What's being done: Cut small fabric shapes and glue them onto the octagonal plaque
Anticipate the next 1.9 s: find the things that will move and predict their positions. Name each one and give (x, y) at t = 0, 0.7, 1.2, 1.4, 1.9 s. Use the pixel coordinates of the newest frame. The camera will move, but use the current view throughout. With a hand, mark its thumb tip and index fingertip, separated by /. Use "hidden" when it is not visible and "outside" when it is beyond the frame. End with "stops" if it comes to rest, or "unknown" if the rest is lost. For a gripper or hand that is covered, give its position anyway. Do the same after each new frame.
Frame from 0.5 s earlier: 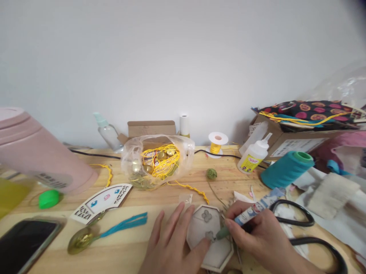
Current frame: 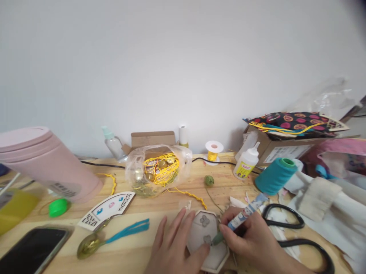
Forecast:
left hand: (202, 247)/(206, 233) (200, 246)/(208, 241) (199, 247)/(207, 244) stops

